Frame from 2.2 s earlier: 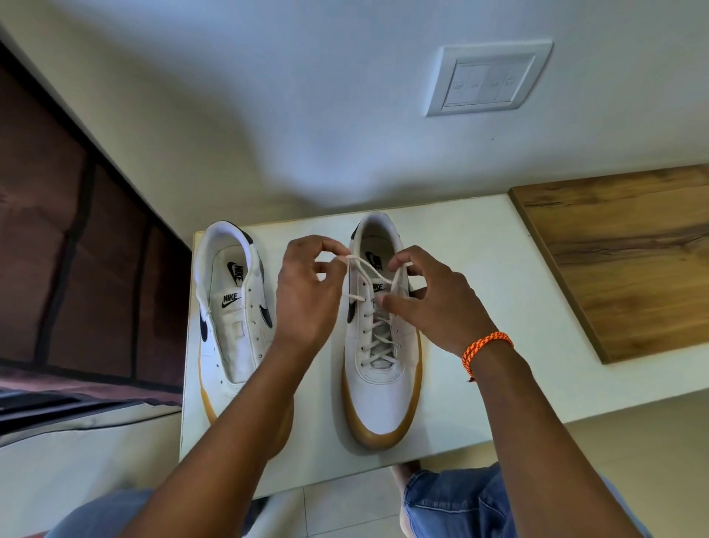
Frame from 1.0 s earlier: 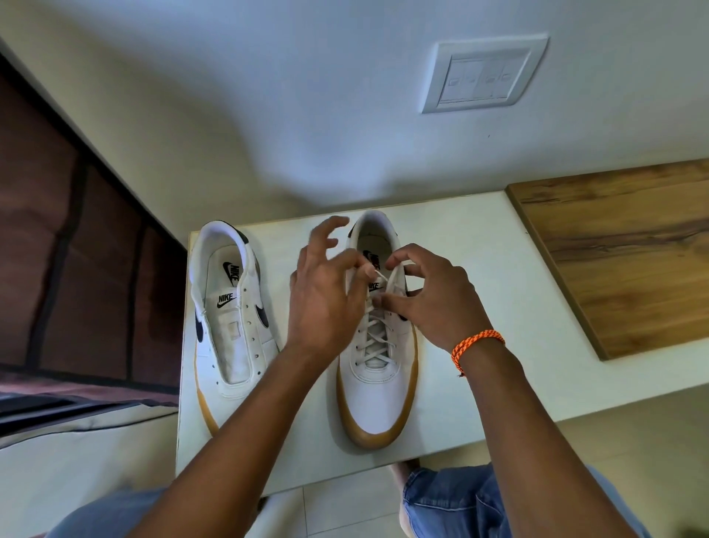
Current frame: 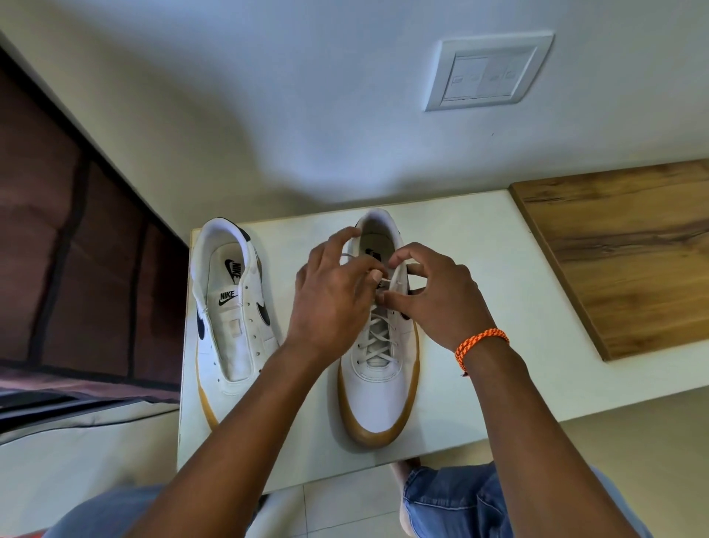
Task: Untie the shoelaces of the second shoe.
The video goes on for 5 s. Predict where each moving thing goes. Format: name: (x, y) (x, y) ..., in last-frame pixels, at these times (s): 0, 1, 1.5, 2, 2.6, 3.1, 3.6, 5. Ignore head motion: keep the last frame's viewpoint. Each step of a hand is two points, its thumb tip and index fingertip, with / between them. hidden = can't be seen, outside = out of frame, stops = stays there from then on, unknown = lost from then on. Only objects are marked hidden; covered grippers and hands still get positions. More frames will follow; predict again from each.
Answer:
left hand: (373, 273)/(379, 268) (381, 274)/(350, 274) (354, 276)/(352, 275) (353, 276)/(349, 278) (347, 278)/(347, 280) stops
right hand: (372, 293)/(391, 265) (379, 289)/(390, 259) (396, 285)/(384, 265) (362, 295)/(363, 302) (362, 296)/(360, 301) (369, 289)/(362, 292) (377, 283)/(369, 277) (375, 278)/(374, 288)

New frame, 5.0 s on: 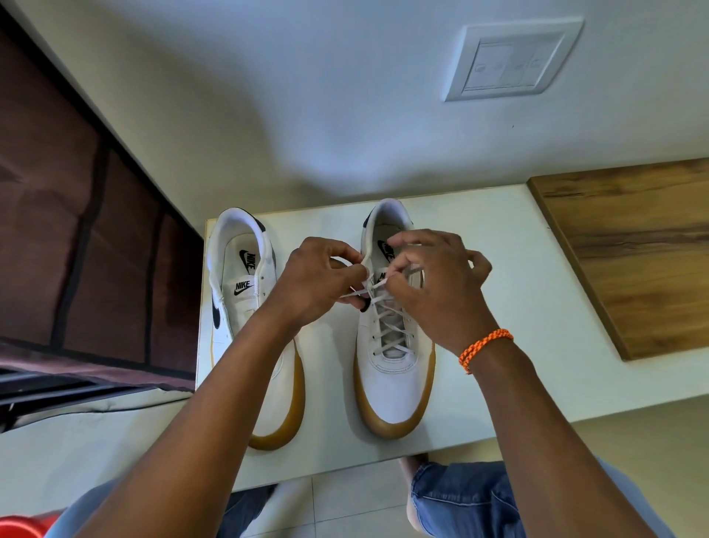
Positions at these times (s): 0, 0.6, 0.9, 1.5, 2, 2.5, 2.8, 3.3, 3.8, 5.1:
left hand: (360, 273)/(363, 272) (363, 272)/(365, 272) (366, 267)/(363, 267) (370, 264)/(397, 276) (402, 282)/(405, 284) (390, 264)/(394, 273) (362, 239)/(367, 243) (397, 268)/(401, 278) (394, 276)/(399, 283) (357, 242)/(370, 240)
right hand: (391, 271)/(390, 280) (393, 288)/(385, 281) (423, 253)/(421, 260) (448, 258)/(422, 282) (406, 299)/(408, 237) (390, 315)/(405, 249) (392, 308)/(406, 244) (388, 313)/(402, 244) stops

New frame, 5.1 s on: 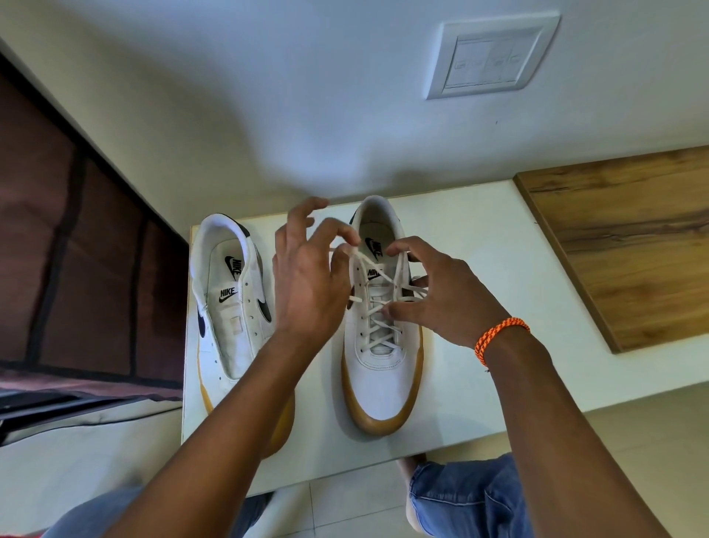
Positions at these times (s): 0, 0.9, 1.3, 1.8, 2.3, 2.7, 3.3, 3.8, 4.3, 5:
white shoelace: (379, 304) (383, 319) (381, 313) (379, 310) (380, 312) (380, 314) (380, 314) (364, 312) (376, 308) (373, 307)
left hand: (342, 245)/(355, 242) (382, 280)/(388, 287) (376, 264)/(377, 279) (363, 257)/(362, 279) (329, 252)/(330, 230) (379, 265)/(347, 234) (345, 265)/(355, 246) (349, 266)/(357, 247) (344, 271)/(355, 248) (346, 271)/(350, 239)
right hand: (376, 315)/(387, 250) (374, 314)/(386, 249) (376, 314)/(388, 252) (384, 312)/(398, 284) (386, 301)/(387, 277) (387, 285)/(385, 270) (408, 276)/(392, 263) (358, 287)/(356, 284) (389, 276)/(396, 290) (391, 266)/(389, 271)

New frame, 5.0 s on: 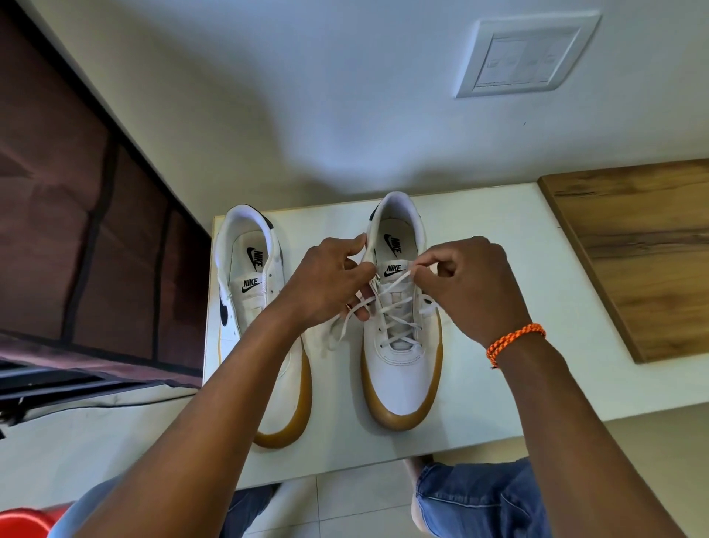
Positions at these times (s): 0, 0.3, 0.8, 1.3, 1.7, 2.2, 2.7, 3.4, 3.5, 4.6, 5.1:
white shoelace: (393, 304) (382, 307) (382, 305) (382, 306) (392, 303) (394, 302) (393, 301) (384, 307) (385, 308) (402, 327) (396, 301)
left hand: (368, 267)/(372, 235) (364, 267)/(374, 242) (364, 267)/(373, 239) (364, 264)/(375, 247) (364, 266)/(373, 243) (365, 265)/(374, 243) (363, 267)/(371, 239) (362, 265)/(373, 245) (360, 264)/(373, 247) (409, 297)/(419, 300) (355, 241)/(367, 245)
right hand: (414, 263)/(412, 269) (379, 288)/(374, 294) (380, 285)/(374, 291) (381, 291)/(374, 296) (408, 272)/(390, 274) (409, 267)/(398, 273) (407, 267)/(399, 269) (380, 288)/(378, 297) (386, 286)/(385, 297) (406, 299)/(402, 239) (401, 303)/(413, 237)

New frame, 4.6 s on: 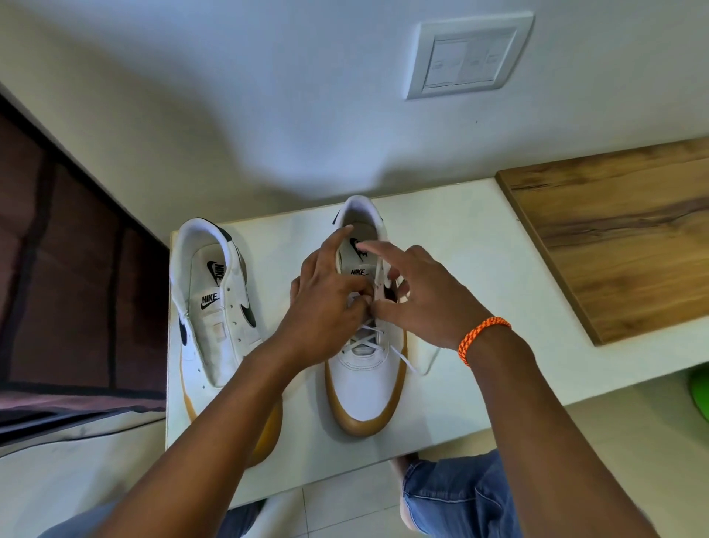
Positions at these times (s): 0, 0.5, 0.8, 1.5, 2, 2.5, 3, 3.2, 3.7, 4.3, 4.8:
white shoelace: (369, 331) (360, 305) (368, 324) (362, 310) (362, 305) (365, 307) (367, 316) (366, 312) (363, 316) stops
left hand: (373, 300)/(384, 302) (314, 248)/(327, 252) (369, 279)/(379, 280) (350, 264)/(367, 261) (313, 248)/(329, 230) (357, 257)/(360, 260) (365, 274)/(378, 270) (363, 272)/(365, 280) (349, 269)/(345, 285) (311, 275)/(315, 258) (346, 271)/(331, 250)
right hand: (370, 302)/(361, 243) (365, 307)/(373, 240) (366, 303)/(372, 239) (366, 307)/(370, 243) (366, 309)/(371, 244) (364, 310)/(370, 244) (364, 306)/(370, 243) (363, 307)/(371, 244) (369, 308)/(382, 291) (374, 291)/(369, 286) (369, 299)/(368, 263)

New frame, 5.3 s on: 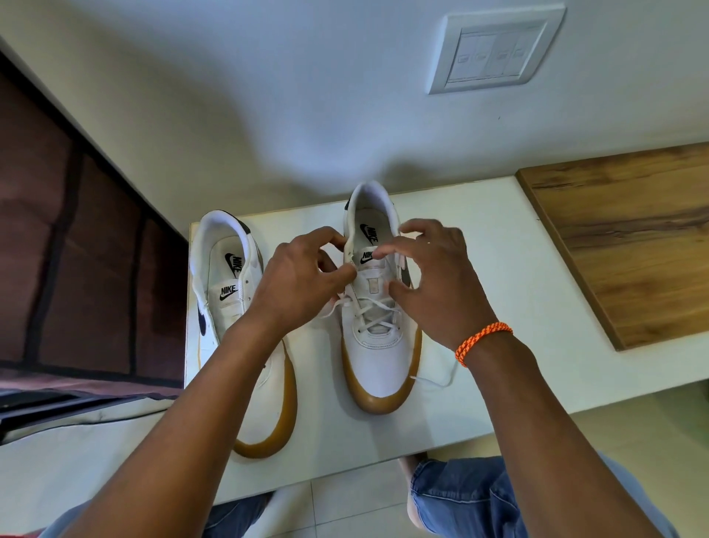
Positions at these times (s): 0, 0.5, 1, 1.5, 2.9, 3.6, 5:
white shoelace: (374, 308) (356, 306) (369, 303) (370, 305) (359, 307) (367, 304) (362, 311)
right hand: (387, 280)/(380, 249) (356, 287)/(352, 292) (392, 261)/(389, 267) (382, 270)/(391, 296) (362, 275)/(359, 289) (376, 273)/(379, 288) (367, 287)/(367, 300)

